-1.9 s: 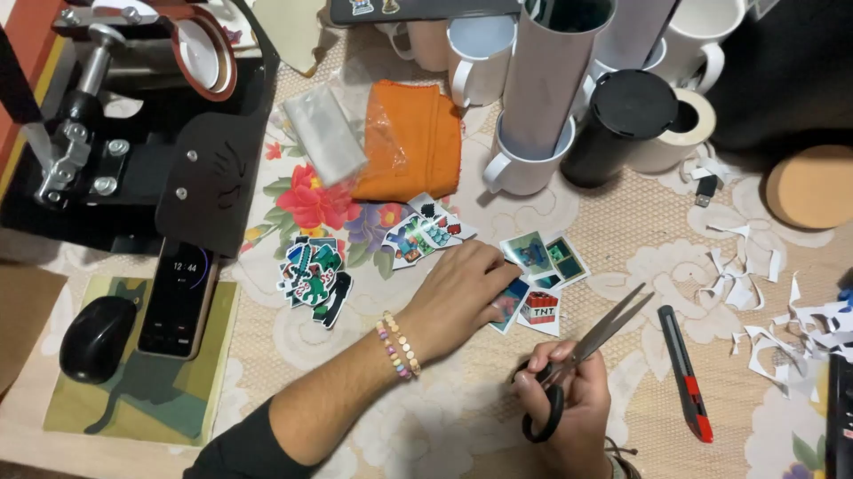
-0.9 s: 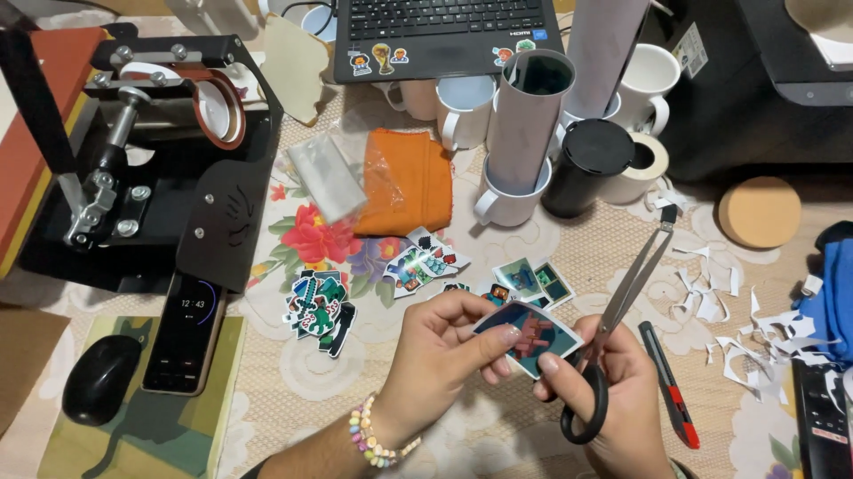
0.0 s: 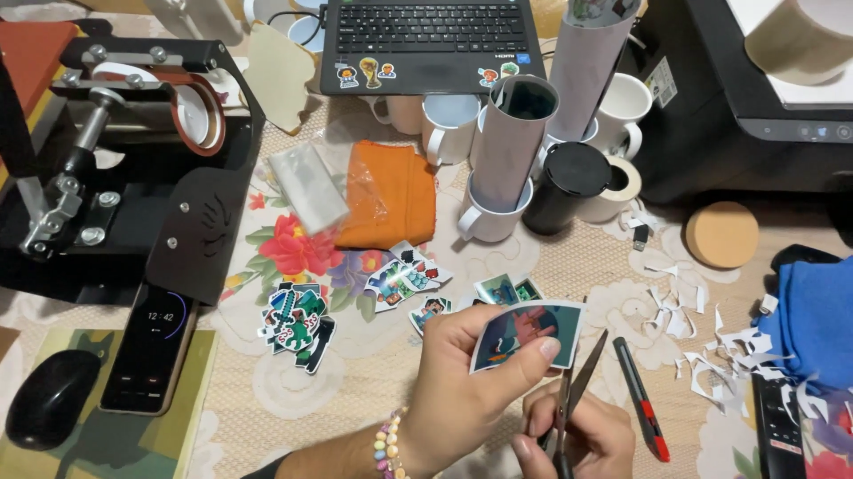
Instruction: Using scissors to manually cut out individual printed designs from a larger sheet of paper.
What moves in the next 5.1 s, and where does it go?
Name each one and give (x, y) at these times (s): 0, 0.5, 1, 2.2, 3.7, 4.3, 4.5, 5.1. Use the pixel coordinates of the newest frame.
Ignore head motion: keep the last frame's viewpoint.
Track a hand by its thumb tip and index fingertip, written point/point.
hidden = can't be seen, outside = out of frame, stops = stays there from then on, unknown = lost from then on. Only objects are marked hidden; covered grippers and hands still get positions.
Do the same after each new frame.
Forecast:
black-handled scissors: (562, 415) (566, 406) (568, 401) (567, 399) (565, 394) (579, 403) stops
teal sticker with pink axolotl: (528, 337) (532, 346) (538, 345) (537, 340) (536, 338) (548, 358) stops
left hand: (551, 343)/(537, 357) (563, 354)/(530, 388) (566, 353)/(530, 401) (567, 347)/(533, 407) (563, 345)/(532, 395) (577, 370)/(549, 394) (579, 373)/(551, 399) (577, 373)/(551, 387)
right hand: (510, 432)/(537, 437) (513, 426)/(540, 443) (516, 423)/(539, 440) (518, 421)/(541, 436) (522, 414)/(542, 439) (536, 416)/(548, 437) (538, 415)/(553, 427) (540, 412)/(554, 423)

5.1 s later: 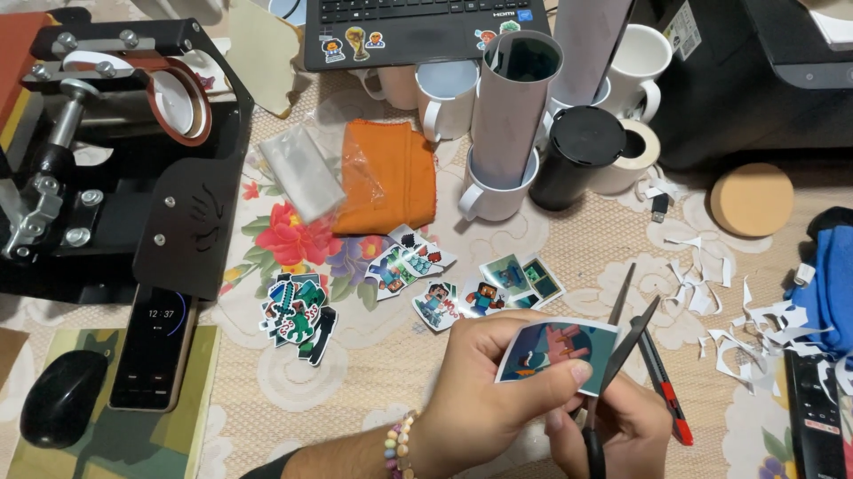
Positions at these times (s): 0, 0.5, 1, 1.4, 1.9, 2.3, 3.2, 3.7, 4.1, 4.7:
teal sticker with pink axolotl: (558, 355) (558, 354) (566, 362) (567, 365) (567, 366) (570, 367) (559, 367) (549, 365) (542, 366) (552, 347)
left hand: (587, 368)/(558, 383) (588, 364)/(556, 390) (593, 376)/(568, 389) (595, 379)/(577, 387) (596, 383)/(586, 379) (597, 384)/(586, 383) (586, 390)/(577, 376) (566, 393)/(558, 385) (551, 401)/(537, 388) (567, 347)/(566, 352)
right hand: (548, 406)/(565, 415) (548, 405)/(563, 412) (556, 407)/(557, 370) (556, 400)/(557, 369) (556, 391)/(560, 372) (556, 394)/(561, 370) (559, 406)/(557, 368) (557, 428)/(586, 450) (554, 456)/(592, 469) (551, 442)/(581, 456)

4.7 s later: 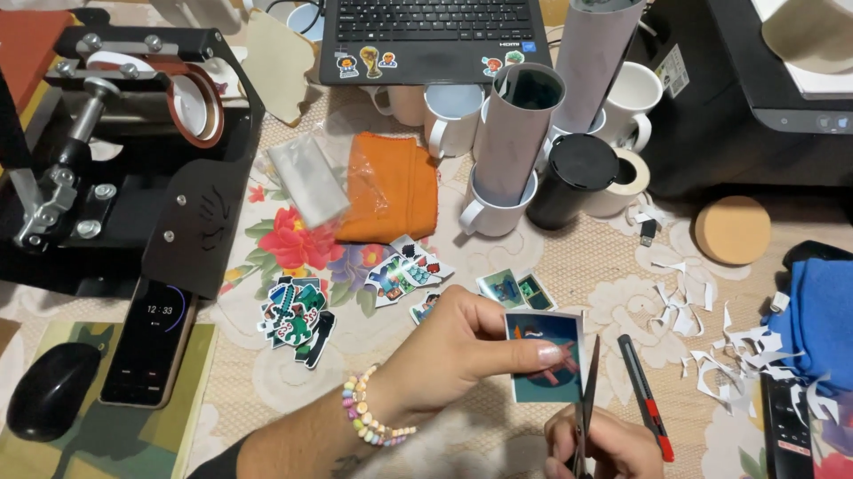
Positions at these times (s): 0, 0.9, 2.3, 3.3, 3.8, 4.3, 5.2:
teal sticker with pink axolotl: (545, 357) (548, 363) (549, 368) (550, 365) (550, 374) stops
left hand: (560, 357)/(558, 362) (563, 366)/(553, 375) (564, 372)/(554, 381) (565, 341)/(542, 367) (568, 351)/(562, 363) (567, 350)/(552, 365) (566, 350)/(560, 359)
right hand: (539, 453)/(567, 467) (535, 450)/(569, 467) (532, 448)/(566, 464) (533, 437)/(566, 464) (534, 436)/(558, 458) (534, 432)/(556, 458) (540, 431)/(538, 423)

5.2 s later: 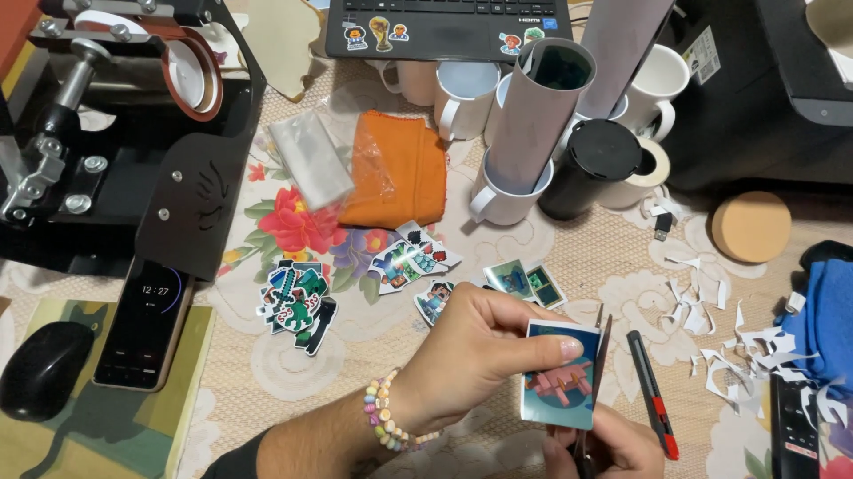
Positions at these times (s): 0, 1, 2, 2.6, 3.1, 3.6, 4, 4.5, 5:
black-handled scissors: (584, 422) (595, 413) (602, 410) (606, 410) (608, 418) (596, 420) (582, 423) (603, 342) (602, 346)
teal sticker with pink axolotl: (560, 374) (567, 393) (572, 404) (574, 411) (566, 411) (539, 406) (525, 407) (567, 293) (568, 278)
left hand: (580, 349)/(573, 357) (588, 372)/(595, 360) (592, 382)/(593, 377) (595, 391)/(590, 390) (590, 396)/(590, 387) (574, 403)/(563, 403) (559, 411)/(534, 408) (626, 353)/(597, 246) (610, 291)/(554, 329)
right hand: (545, 428)/(543, 418) (554, 416)/(557, 399) (571, 453)/(545, 401) (568, 453)/(547, 395) (570, 426)/(584, 380) (555, 454)/(606, 475) (555, 475)/outside (551, 362)/(552, 363) (552, 372)/(574, 381)

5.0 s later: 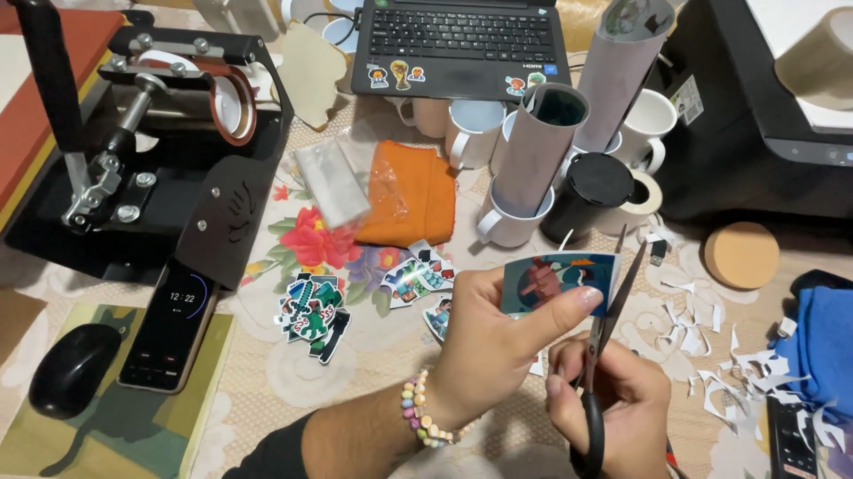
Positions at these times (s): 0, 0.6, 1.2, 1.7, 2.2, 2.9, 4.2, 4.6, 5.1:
black-handled scissors: (593, 354) (594, 351) (593, 349) (591, 346) (589, 344) (587, 343) (604, 344) (612, 349) (614, 350)
teal sticker with pink axolotl: (558, 283) (557, 291) (554, 288) (554, 283) (553, 281) (551, 279) (569, 299) (575, 306) (577, 310)
left hand: (595, 295)/(546, 328) (596, 303)/(566, 351) (587, 300)/(536, 324) (588, 297)/(545, 318) (586, 297)/(538, 318) (585, 293)/(537, 315) (607, 317)/(572, 350) (611, 325)/(575, 353) (611, 332)/(568, 351)
right hand: (548, 377)/(568, 387) (553, 376)/(573, 389) (552, 377)/(570, 387) (552, 373)/(570, 384) (550, 372)/(567, 383) (547, 371)/(567, 384) (563, 361)/(579, 382) (568, 361)/(574, 363) (572, 362)/(571, 337)

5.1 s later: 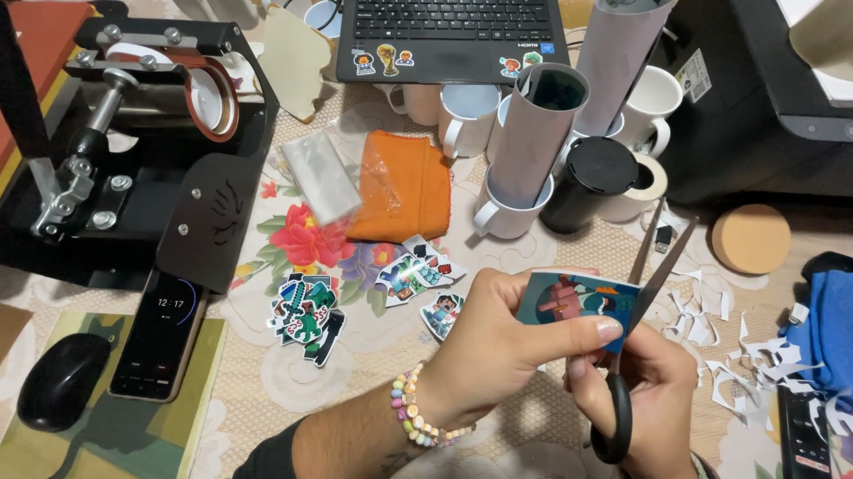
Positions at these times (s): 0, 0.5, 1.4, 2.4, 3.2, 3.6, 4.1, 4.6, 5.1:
black-handled scissors: (618, 343) (622, 342) (626, 341) (644, 370) (632, 401) (626, 414) (625, 398) (613, 412) (608, 413)
teal sticker with pink axolotl: (578, 307) (580, 310) (584, 312) (599, 341) (576, 358) (571, 365) (591, 342) (588, 347) (585, 347)
left hand: (615, 329)/(570, 351) (618, 330)/(575, 347) (619, 335)/(585, 347) (632, 370)/(636, 336) (592, 397)/(558, 381) (585, 406)/(541, 380) (594, 337)/(560, 359) (598, 337)/(564, 362) (595, 336)/(547, 362)
right hand: (574, 357)/(573, 331) (576, 357)/(575, 318) (580, 358)/(578, 318) (594, 387)/(589, 344) (596, 438)/(628, 455) (598, 453)/(631, 470) (585, 441)/(618, 458) (573, 435)/(595, 448) (566, 435)/(592, 447)

